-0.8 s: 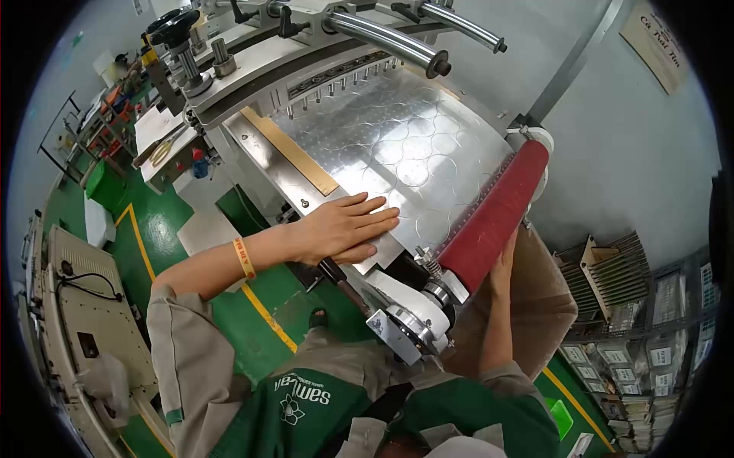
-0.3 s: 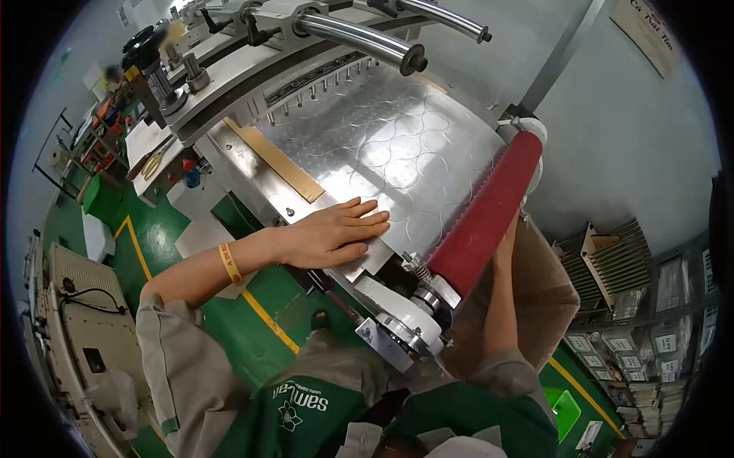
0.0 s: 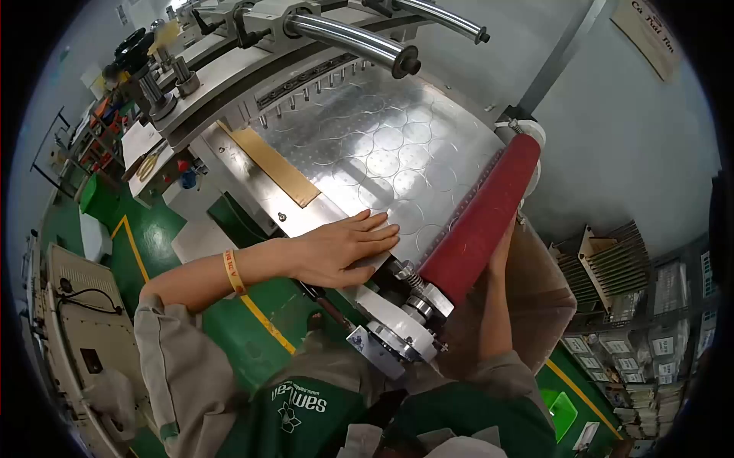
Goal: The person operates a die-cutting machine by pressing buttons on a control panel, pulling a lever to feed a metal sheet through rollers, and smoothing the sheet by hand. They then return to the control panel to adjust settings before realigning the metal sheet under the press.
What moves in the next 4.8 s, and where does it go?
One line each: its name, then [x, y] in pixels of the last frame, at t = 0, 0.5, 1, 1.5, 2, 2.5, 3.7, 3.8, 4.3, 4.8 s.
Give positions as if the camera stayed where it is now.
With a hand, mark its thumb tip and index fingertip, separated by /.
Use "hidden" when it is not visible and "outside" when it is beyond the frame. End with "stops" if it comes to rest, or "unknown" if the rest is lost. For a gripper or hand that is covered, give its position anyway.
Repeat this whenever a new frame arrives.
shiny die-cut metal sheet: [388, 163] [389, 160] [388, 155] [391, 156] [381, 146] [361, 144] [372, 151] stops
black-handled lever: [313, 293] [313, 293] [313, 293] [313, 293] [313, 293] [314, 291] [327, 296] [329, 296] hidden hidden
left hand: [368, 270]/[394, 238] [421, 184]/[433, 157] [433, 203]/[443, 171] [458, 191]/[462, 163] [463, 194]/[470, 167] stops
right hand: [502, 224]/[511, 206] [510, 218]/[517, 203] [502, 210]/[511, 191] [482, 218]/[506, 194] [517, 216]/[525, 201] [296, 312]/[297, 276] [286, 283]/[301, 287] [288, 283]/[301, 288] [291, 291]/[307, 286] [312, 298]/[341, 289]

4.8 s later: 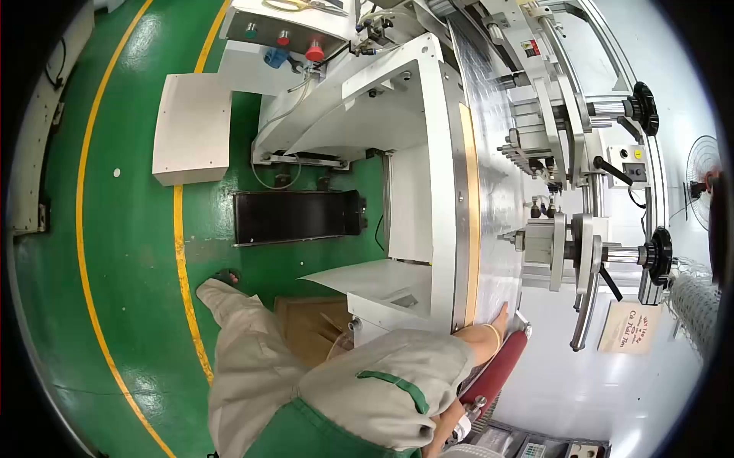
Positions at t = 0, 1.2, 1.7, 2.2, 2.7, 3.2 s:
right hand: [427, 396]/[437, 391] outside outside outside outside outside

